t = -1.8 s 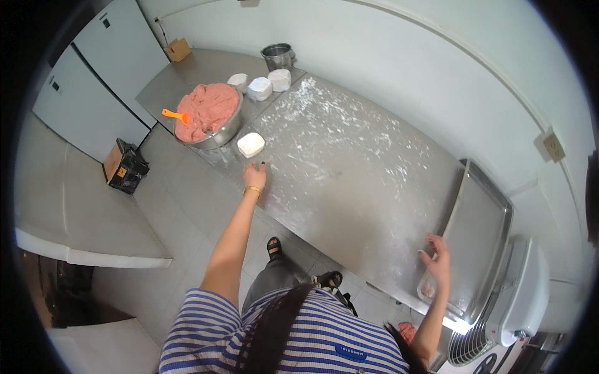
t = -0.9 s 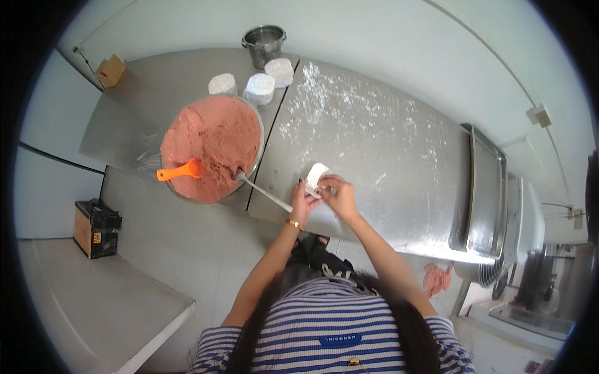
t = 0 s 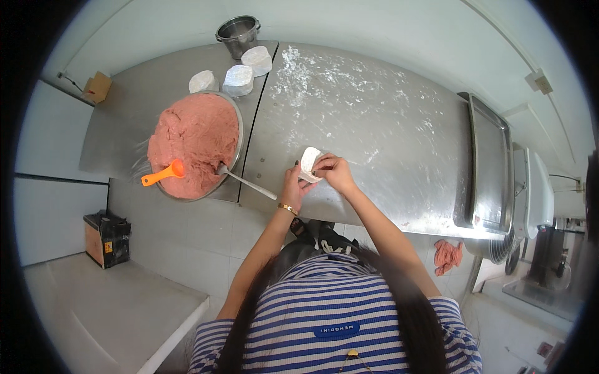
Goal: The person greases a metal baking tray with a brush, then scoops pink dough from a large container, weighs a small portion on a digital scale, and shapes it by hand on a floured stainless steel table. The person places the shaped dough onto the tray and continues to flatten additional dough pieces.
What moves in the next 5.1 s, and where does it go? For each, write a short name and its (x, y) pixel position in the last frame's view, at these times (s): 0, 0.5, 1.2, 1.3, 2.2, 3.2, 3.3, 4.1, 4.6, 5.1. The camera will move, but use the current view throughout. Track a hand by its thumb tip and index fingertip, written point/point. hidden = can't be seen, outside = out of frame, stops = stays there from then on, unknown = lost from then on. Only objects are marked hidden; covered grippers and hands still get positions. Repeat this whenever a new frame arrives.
stack of white dough wrappers: (310, 165) (310, 168) (308, 168) (310, 168) (303, 169) (315, 175) (315, 175) (315, 175) (297, 169) (292, 177)
single thin dough wrapper: hidden (311, 161) (310, 71) (304, 84) (304, 84) (304, 84) (304, 84) (304, 84) (304, 84) (296, 80)
left hand: (296, 162)/(301, 165) (296, 164)/(302, 165) (303, 171)/(299, 171) (306, 172)/(296, 170) (305, 195)/(297, 174) (363, 163)/(358, 148) (371, 158)/(366, 142) (300, 189)/(290, 179) (295, 163)/(295, 159) (290, 179)/(287, 175)
right hand: (315, 174)/(313, 169) (317, 170)/(315, 168) (329, 71)/(323, 69) (328, 78)/(324, 75) (468, 355)/(474, 357) (463, 77)/(476, 86) (477, 86)/(488, 91) (334, 173)/(335, 152) (301, 181)/(297, 152) (299, 87)/(300, 77)

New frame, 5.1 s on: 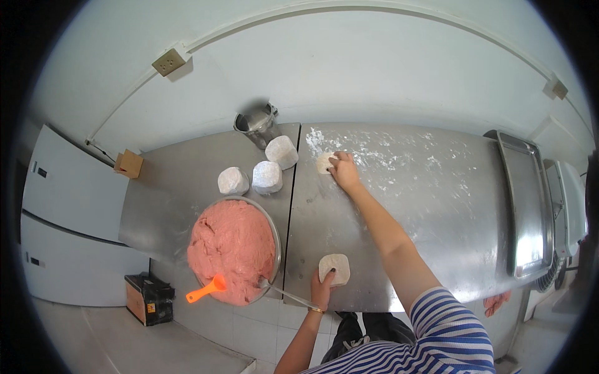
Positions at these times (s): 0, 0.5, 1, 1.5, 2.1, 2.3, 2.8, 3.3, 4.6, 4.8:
stack of white dough wrappers: (334, 269) (335, 268) (327, 262) (326, 257) (327, 258) (327, 259) (334, 263) (333, 262) (336, 273) (336, 273)
left hand: (332, 271)/(329, 265) (333, 271)/(329, 263) (323, 262)/(321, 256) (322, 260)/(318, 253) (326, 260)/(322, 253) (324, 260)/(322, 254) (331, 263)/(329, 256) (333, 264)/(331, 258) (384, 275)/(397, 257) (426, 290)/(426, 259)
right hand: (331, 170)/(329, 159) (328, 160)/(317, 152) outside outside outside outside (339, 260)/(337, 263) (376, 223)/(365, 214) (401, 238)/(395, 251) (421, 225)/(406, 234)

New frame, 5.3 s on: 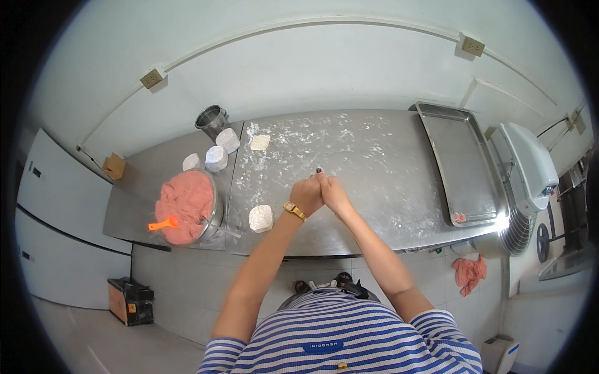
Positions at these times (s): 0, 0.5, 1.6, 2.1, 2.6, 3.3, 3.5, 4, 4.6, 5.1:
left hand: (323, 188)/(319, 186) (299, 158)/(317, 149) (291, 150)/(300, 159) (269, 146)/(302, 137) (316, 174)/(310, 145) (322, 178)/(322, 152) (312, 165)/(307, 144) (297, 145)/(316, 151) (294, 156)/(305, 158) (293, 157)/(302, 160)
right hand: (317, 175)/(313, 185) (302, 182)/(286, 162) (308, 196)/(287, 177) (302, 155)/(298, 142) (312, 138)/(289, 139) (325, 137)/(316, 141) (313, 145)/(307, 138) (301, 163)/(312, 130) (296, 168)/(304, 136) (297, 164)/(299, 143)

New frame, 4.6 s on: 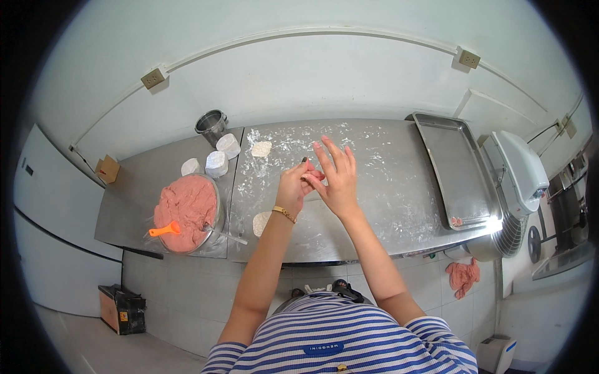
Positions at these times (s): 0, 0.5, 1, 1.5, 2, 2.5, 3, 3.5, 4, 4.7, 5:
left hand: (306, 161)/(316, 164) (304, 162)/(313, 166) (325, 169)/(327, 161) (305, 159)/(321, 162) (327, 178)/(318, 155) (309, 157)/(320, 143) (307, 153)/(314, 163) (318, 163)/(328, 162) (317, 160)/(330, 162) (315, 159)/(336, 157) (317, 175)/(326, 166)
right hand: (310, 173)/(322, 142) (312, 170)/(316, 148) (329, 168)/(337, 147) (310, 197)/(298, 176) (345, 155)/(326, 149) (339, 177)/(340, 152) (319, 201)/(306, 177) (329, 196)/(310, 180) (327, 197)/(311, 181) (306, 197)/(294, 181) (308, 176)/(306, 168)

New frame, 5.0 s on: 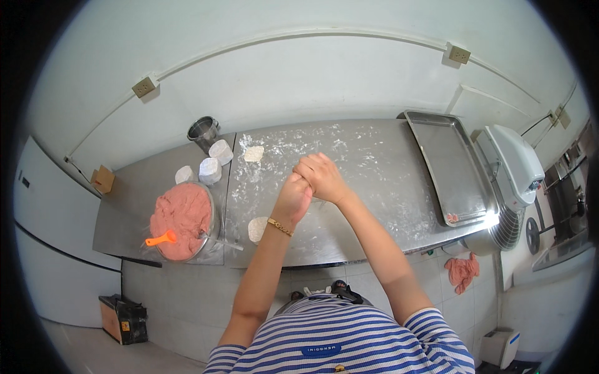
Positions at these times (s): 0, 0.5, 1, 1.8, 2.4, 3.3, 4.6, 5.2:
left hand: (309, 178)/(318, 169) (313, 184)/(321, 155) (324, 183)/(326, 159) (323, 185)/(327, 158) (324, 188)/(326, 166) (299, 149)/(302, 156) (311, 163)/(322, 164) (303, 158)/(313, 166)
right hand: (301, 180)/(298, 173) (326, 143)/(304, 143) (325, 146)/(316, 156) (311, 168)/(312, 144) (317, 155)/(315, 155) (300, 185)/(296, 152) (325, 170)/(357, 141) (317, 174)/(337, 146)

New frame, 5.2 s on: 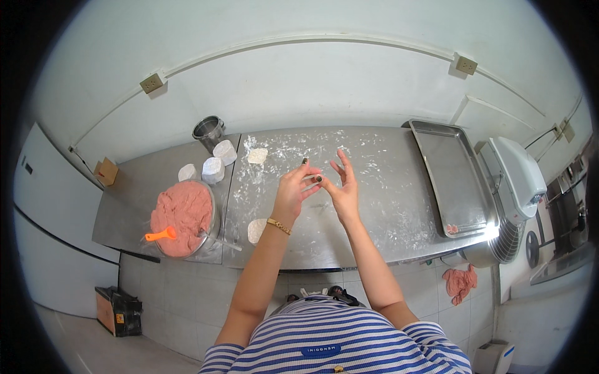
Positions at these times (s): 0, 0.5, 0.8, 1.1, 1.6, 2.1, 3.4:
left hand: (305, 163)/(315, 171) (313, 171)/(318, 176) (305, 167)/(314, 172) (310, 165)/(311, 164) (281, 156)/(304, 154) (330, 183)/(321, 153) (295, 195)/(303, 195)
right hand: (318, 179)/(340, 152) (318, 180)/(334, 154) (311, 185)/(323, 157) (303, 195)/(300, 167) (291, 221)/(275, 197) (344, 153)/(329, 145) unknown

